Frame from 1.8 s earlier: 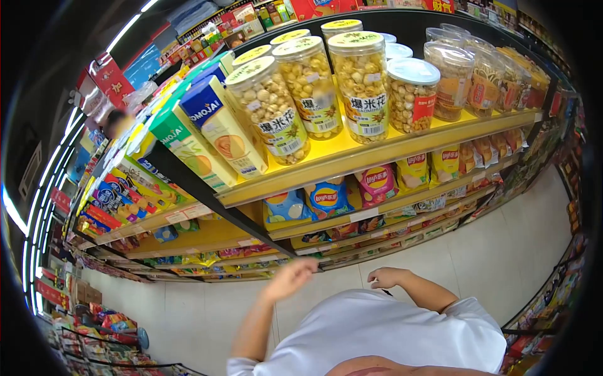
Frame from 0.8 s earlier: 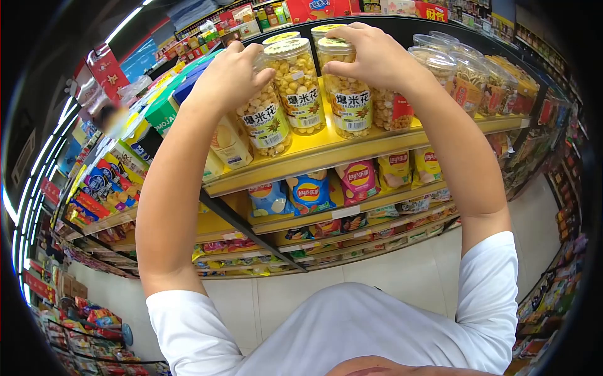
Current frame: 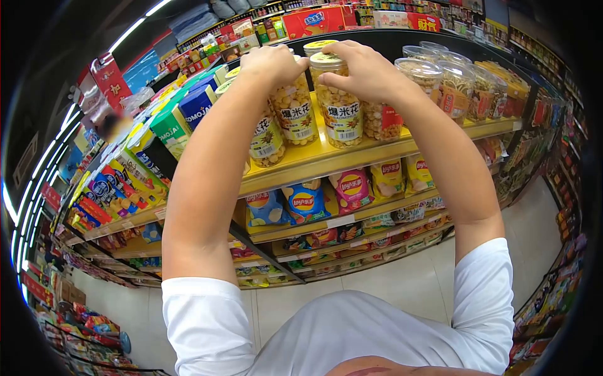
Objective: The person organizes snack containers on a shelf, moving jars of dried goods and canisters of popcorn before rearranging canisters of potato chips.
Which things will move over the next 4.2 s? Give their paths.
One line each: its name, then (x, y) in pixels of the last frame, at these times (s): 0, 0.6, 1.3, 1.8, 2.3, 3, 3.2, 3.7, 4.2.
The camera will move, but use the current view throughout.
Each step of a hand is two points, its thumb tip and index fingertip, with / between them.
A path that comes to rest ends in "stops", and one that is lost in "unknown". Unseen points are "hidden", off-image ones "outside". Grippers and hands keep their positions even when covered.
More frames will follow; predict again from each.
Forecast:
left hand: (307, 61)/(280, 60) (310, 77)/(291, 58) (312, 75)/(288, 61) (297, 71)/(283, 55) (283, 56)/(269, 45) (237, 91)/(232, 80) (240, 91)/(234, 80) (240, 94)/(234, 79) (244, 96)/(235, 81)
right hand: (324, 77)/(328, 49) (325, 78)/(327, 47) (324, 79)/(328, 48) (323, 78)/(323, 46) (304, 48)/(299, 24) (270, 70)/(269, 52) (272, 69)/(274, 52) (302, 52)/(306, 42) (310, 60)/(311, 46)

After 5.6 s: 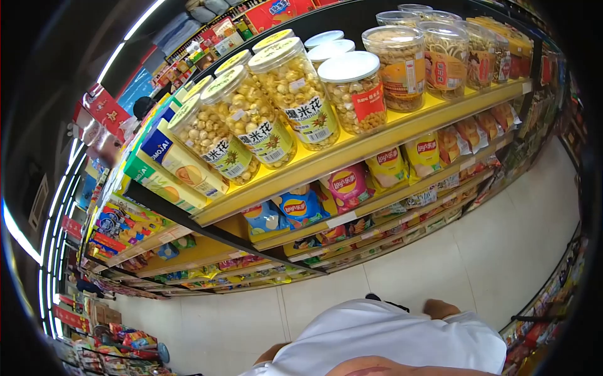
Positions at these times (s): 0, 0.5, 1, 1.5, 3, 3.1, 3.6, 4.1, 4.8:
left hand: (305, 329)/(301, 336) (321, 313)/(319, 318) (282, 368)/(282, 368) (277, 369)/(278, 370) (126, 178)/(110, 158) (134, 170)/(123, 152) (135, 168)/(126, 154) (237, 284)/(239, 278) (259, 351)/(262, 352)
right hand: (424, 310)/(422, 307) (408, 283)/(408, 284) (390, 315)/(391, 312) (329, 334)/(331, 329) (322, 284)/(322, 282) (329, 287)/(329, 284) (339, 291)/(340, 289) (350, 297)/(351, 295) (321, 307)/(323, 304)

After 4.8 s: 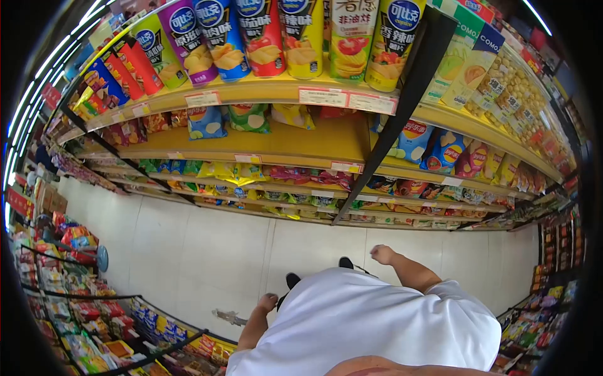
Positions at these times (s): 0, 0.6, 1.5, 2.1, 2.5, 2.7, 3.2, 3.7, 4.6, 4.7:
yellow Copico chip canister: (302, 36) (302, 36) (302, 36) (302, 36) (302, 36) (304, 21) (308, 26) (296, 18) stops
red Copico chip canister: (262, 36) (262, 36) (262, 36) (262, 36) (262, 36) (262, 36) (262, 36) (262, 36) (262, 22) (260, 22)
left hand: (276, 295)/(277, 297) (235, 305)/(234, 306) outside outside outside outside outside outside outside outside
right hand: (371, 257)/(371, 255) (331, 232)/(330, 227) (295, 110)/(291, 82) (302, 110)/(299, 83) (296, 109)/(294, 84) (294, 108)/(292, 84) (298, 110)/(297, 85) (299, 109)/(297, 83) (256, 120)/(247, 94) (250, 119)/(241, 93)

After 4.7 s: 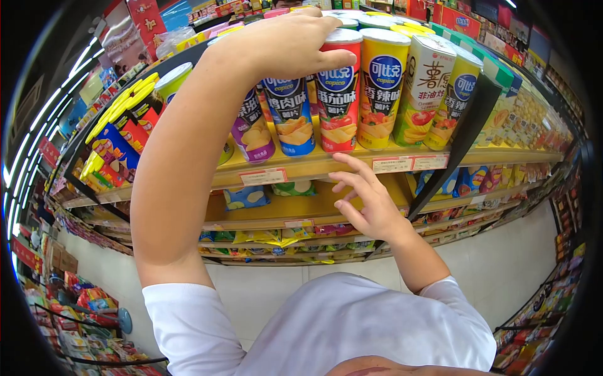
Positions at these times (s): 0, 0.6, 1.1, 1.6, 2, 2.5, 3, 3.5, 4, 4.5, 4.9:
purple Copico chip canister: (252, 122) (252, 122) (246, 106) (239, 108) stops
green Copico chip canister: (175, 87) (175, 87) (175, 87) (175, 87) (188, 121) (201, 117) (202, 115) stops
red Lay's chip canister: (146, 113) (146, 113) (146, 113) (146, 113) (146, 113) (146, 113) (146, 113) (146, 113) (148, 136) (165, 128) (162, 131)
left hand: (351, 55)/(329, 24) (281, 57)/(274, 34) (234, 64)/(234, 40) (204, 67)/(215, 36) (178, 80)/(184, 57) (186, 79)/(192, 58) (176, 79)/(184, 68) (156, 66)/(170, 53) (140, 114)/(147, 82) (149, 101)/(152, 81) (144, 112)/(147, 86)
right hand: (341, 202)/(333, 177) (301, 198)/(292, 170) (271, 204)/(259, 177) (253, 205)/(243, 179) (226, 210)/(212, 185) (218, 207)/(207, 181) (219, 207)/(209, 181) (223, 216)/(212, 190) (248, 267)/(237, 252) (261, 271)/(251, 260) (259, 275)/(249, 265)

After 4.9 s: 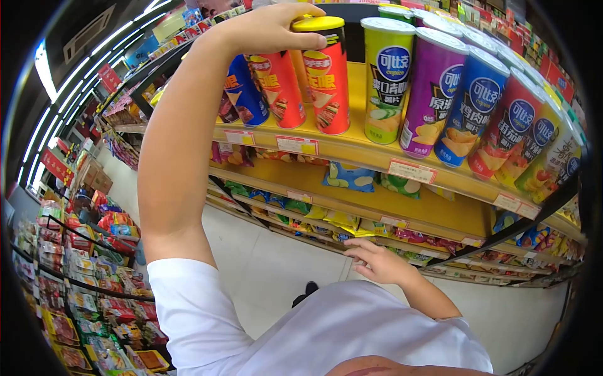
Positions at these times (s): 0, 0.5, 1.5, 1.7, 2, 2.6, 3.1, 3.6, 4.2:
maroon Lay's chip canister: (226, 105) (226, 105) (226, 105) (226, 105) (226, 105) (226, 105) (226, 105) (219, 78) (218, 81)
left hand: (326, 44)/(321, 18) (263, 41)/(273, 14) (230, 32)/(244, 5) (205, 47)/(212, 24) (217, 53)/(218, 31) (231, 47)/(217, 37) (170, 68)/(172, 50) (208, 99)/(206, 81) (216, 121)/(204, 97)
right hand: (357, 268)/(349, 254) (302, 261)/(298, 247) (282, 241)/(281, 226) (268, 210)/(262, 190) (229, 151)/(218, 125) (239, 140)/(235, 116) (203, 153)/(201, 118) (208, 134)/(233, 104) (216, 149)/(230, 112)

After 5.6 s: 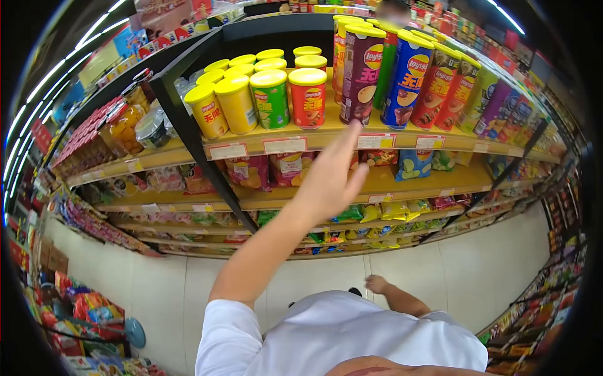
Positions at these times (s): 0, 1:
left hand: (363, 169)/(356, 126) (242, 315)/(244, 316)
right hand: (363, 288)/(364, 283) (333, 281)/(334, 276)

